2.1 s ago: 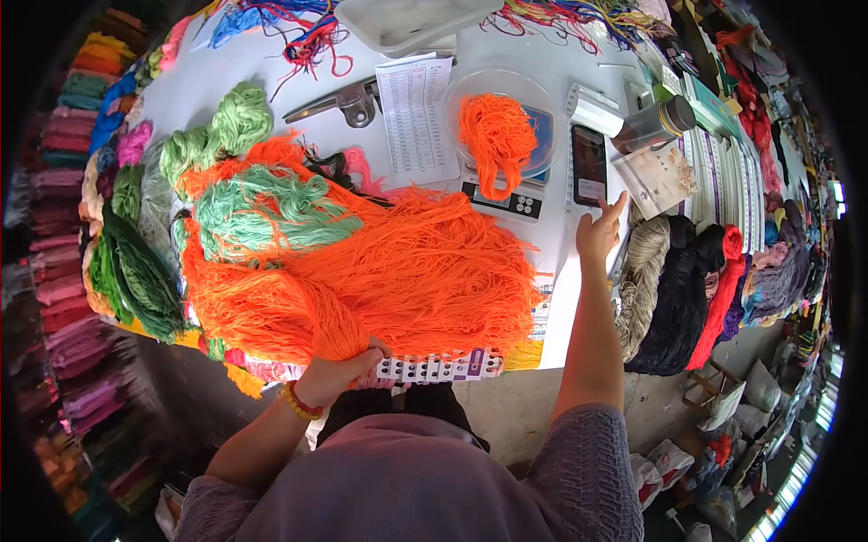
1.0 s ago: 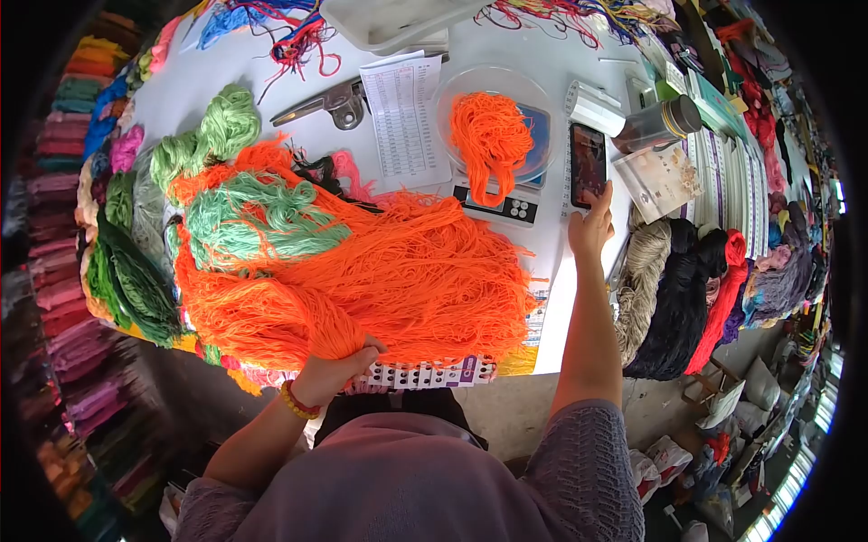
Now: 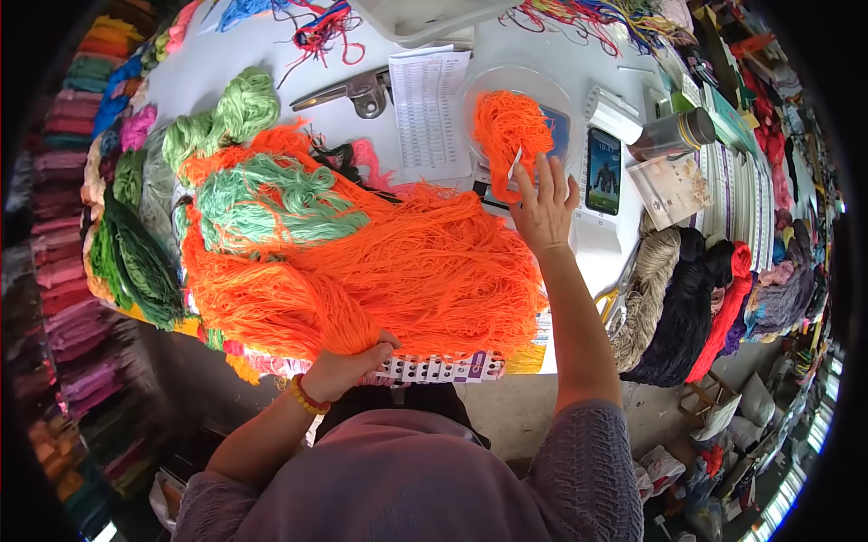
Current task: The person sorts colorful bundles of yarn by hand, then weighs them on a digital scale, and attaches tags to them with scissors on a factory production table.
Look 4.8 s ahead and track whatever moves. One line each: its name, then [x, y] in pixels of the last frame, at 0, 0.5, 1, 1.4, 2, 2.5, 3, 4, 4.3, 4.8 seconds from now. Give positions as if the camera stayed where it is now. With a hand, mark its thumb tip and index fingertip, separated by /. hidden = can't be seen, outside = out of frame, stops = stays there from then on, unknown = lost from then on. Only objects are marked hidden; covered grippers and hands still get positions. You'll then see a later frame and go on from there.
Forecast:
large orange yarn hank: [287, 304] [245, 313] [130, 369] [123, 373] [121, 365] [93, 371] [105, 381] [118, 376] [118, 381] [151, 299]
small orange yarn skein: [511, 133] [498, 129] [264, 337] [221, 359] [207, 355] [178, 375] [176, 418] [165, 399] [162, 382] [404, 327]
white numbered tag: [514, 164] [503, 121] [168, 329] [128, 343] [137, 331] [132, 318] [120, 415] [158, 424] hidden hidden
left hand: [387, 348]/[394, 346] [341, 360]/[349, 355] [145, 371]/[187, 362] [127, 375]/[166, 366] [136, 374]/[142, 352] [101, 362]/[96, 367] [119, 424]/[134, 389] [158, 425]/[160, 422] [153, 416]/[148, 417] [92, 273]/[98, 278]
right hand: [520, 196]/[520, 165] [523, 166]/[508, 128] [196, 402]/[177, 332] [157, 403]/[137, 342] [164, 391]/[145, 333] [179, 375]/[111, 304] [145, 453]/[112, 407] [173, 433]/[154, 440] [170, 405]/[166, 404] [692, 425]/[633, 451]

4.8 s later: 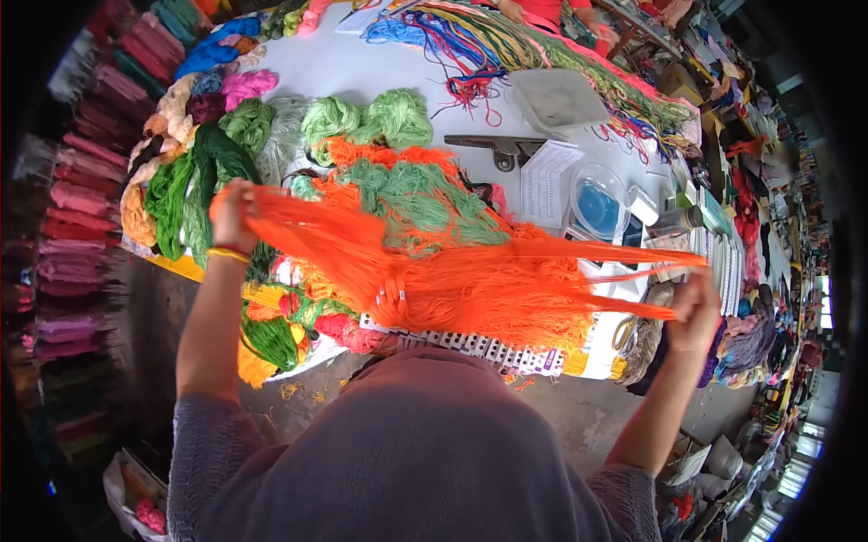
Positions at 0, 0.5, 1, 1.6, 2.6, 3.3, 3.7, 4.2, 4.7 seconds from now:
large orange yarn hank: [309, 237] [277, 230] [365, 247] [374, 251] [319, 230] [250, 239] [362, 225] [437, 223] [419, 242]
small orange yarn skein: [604, 275] [569, 271] hidden hidden hidden hidden hidden hidden hidden
small orange yarn skein: hidden hidden hidden hidden [542, 261] [623, 285] [693, 194] [656, 172] [593, 207]
left hand: [238, 180]/[244, 188] [261, 152]/[285, 160] [449, 254]/[484, 254] [424, 274]/[445, 262] [160, 188]/[166, 197] [158, 180]/[155, 187] [447, 248]/[447, 260] [514, 255]/[513, 265] [486, 290]/[484, 299]
right hand: [707, 272]/[698, 279] [489, 295]/[492, 270] [444, 290]/[445, 286] [460, 284]/[460, 281] [646, 258]/[642, 276] [729, 263]/[725, 281] unknown

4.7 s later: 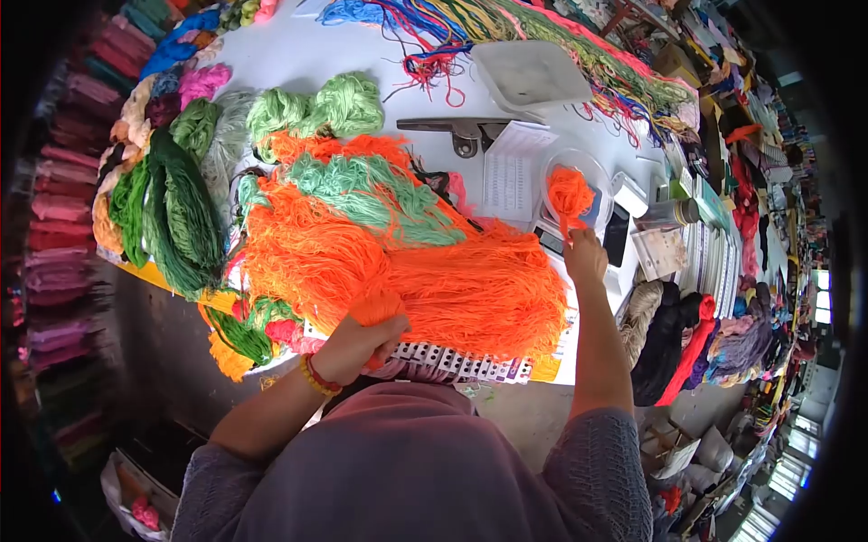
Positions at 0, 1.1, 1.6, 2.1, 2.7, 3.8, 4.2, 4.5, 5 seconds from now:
large orange yarn hank: [323, 264] [345, 292] [305, 268] [263, 275] [296, 277] [408, 286] [410, 287] [402, 289] [381, 286]
thin bunch of orange strands: hidden hidden [494, 244] [681, 136] [593, 191] hidden hidden hidden hidden
white numbered tag: hidden hidden hidden hidden hidden hidden [586, 305] [596, 295] [566, 216]
left hand: [403, 318]/[402, 328] [435, 309]/[448, 312] [244, 252]/[246, 258] [200, 271]/[206, 276] [364, 286]/[373, 291] [467, 311]/[467, 320] [469, 312]/[469, 321] [464, 314]/[464, 323] [442, 317]/[443, 326]
right hand: [569, 241]/[576, 235] [458, 323]/[447, 324] [667, 265]/[647, 263] unknown

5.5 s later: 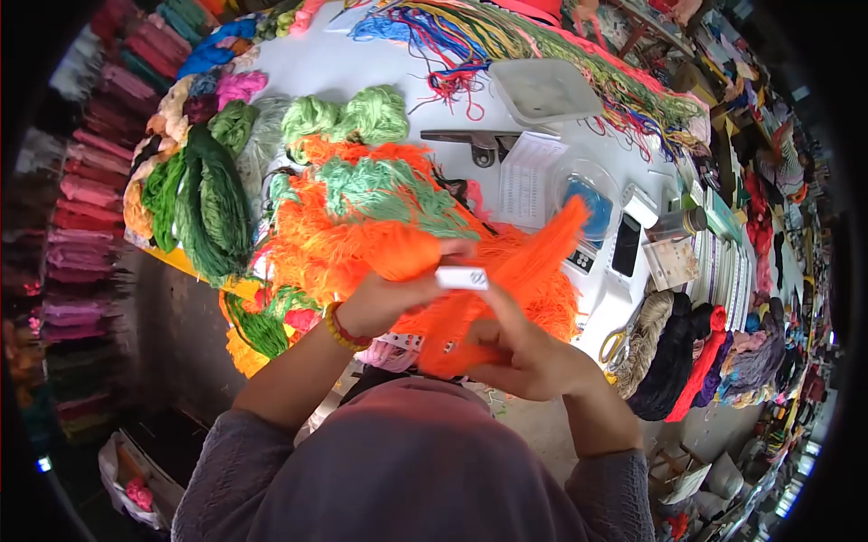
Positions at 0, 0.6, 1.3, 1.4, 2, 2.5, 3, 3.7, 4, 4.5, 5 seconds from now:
large orange yarn hank: [355, 253] [323, 261] [317, 265] [319, 264] [304, 258] [224, 230] [276, 241] [288, 242] [289, 246] [255, 226] [224, 235]
small orange yarn skein: [505, 287] [448, 339] [403, 344] [403, 343] [449, 326] [442, 303] hidden hidden hidden hidden hidden
small orange yarn skein: hidden hidden hidden hidden hidden hidden hidden hidden hidden [493, 255] [598, 299]
left hand: [443, 284]/[455, 260] [444, 306]/[455, 270] [422, 324]/[436, 317] [419, 319]/[430, 313] [291, 208]/[301, 212] [192, 155]/[204, 160] [332, 235]/[389, 245] [333, 262]/[348, 257] [332, 265]/[343, 266] [147, 200]/[149, 206] [157, 167]/[164, 172]
right hand: [485, 365]/[477, 275] [467, 300]/[473, 294] [441, 337]/[424, 338] [436, 331]/[427, 331] [539, 320]/[528, 320] [494, 354]/[475, 301] [348, 280]/[352, 269] [379, 271]/[377, 271] [381, 276]/[383, 296] [633, 257]/[628, 275] [720, 281]/[709, 298]

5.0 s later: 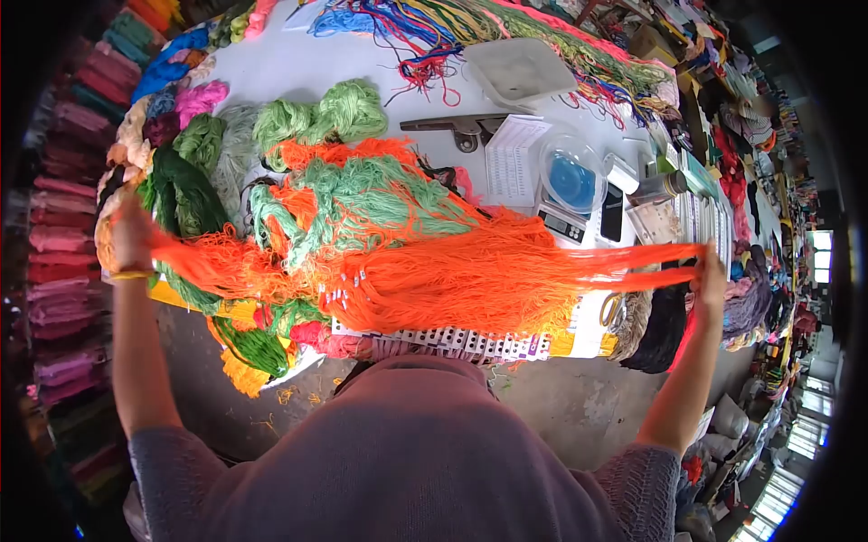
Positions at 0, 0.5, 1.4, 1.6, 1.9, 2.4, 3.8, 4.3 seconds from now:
large orange yarn hank: [217, 262] [313, 246] [391, 266] [402, 266] [441, 267] [468, 273] [440, 268] [434, 274]
small orange yarn skein: [597, 268] [688, 155] [569, 184] [570, 186] [570, 186] [570, 186] [573, 183] [557, 227]
white numbered tag: hidden hidden hidden hidden hidden hidden [565, 201] [563, 243]
left hand: [131, 201]/[140, 205] [429, 271]/[434, 281] [489, 323]/[484, 335] [500, 324]/[497, 331] [520, 321]/[521, 324] [529, 320]/[529, 324] [516, 305]/[516, 308] [542, 285]/[541, 285]

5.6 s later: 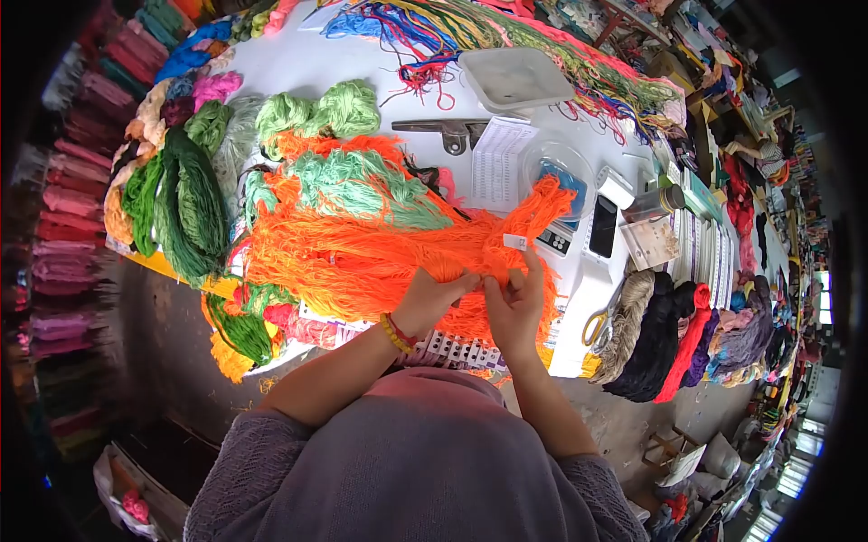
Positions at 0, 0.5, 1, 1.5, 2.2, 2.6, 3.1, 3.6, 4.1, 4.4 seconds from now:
large orange yarn hank: [366, 262] [335, 232] [221, 228] [338, 222] [342, 243] [336, 244] [343, 247] [344, 230] [339, 232] [321, 234]
small orange yarn skein: [522, 228] [576, 224] [645, 327] [690, 237] [564, 182] [553, 188] [552, 188] [552, 188] [550, 184] [545, 179]
white numbered tag: [515, 243] [681, 235] hidden hidden hidden [544, 195] [570, 210] [561, 205] [550, 195] hidden
left hand: [475, 277]/[473, 288] [318, 159]/[323, 169] [122, 160]/[126, 166] [440, 263]/[448, 248] [447, 309]/[452, 300] [436, 317]/[440, 312] [444, 322]/[452, 313] [428, 302]/[437, 294] [421, 299]/[428, 294] [408, 303]/[412, 302]
right hand: [494, 280]/[522, 246] [679, 248]/[684, 229] [764, 306]/[778, 300] unknown

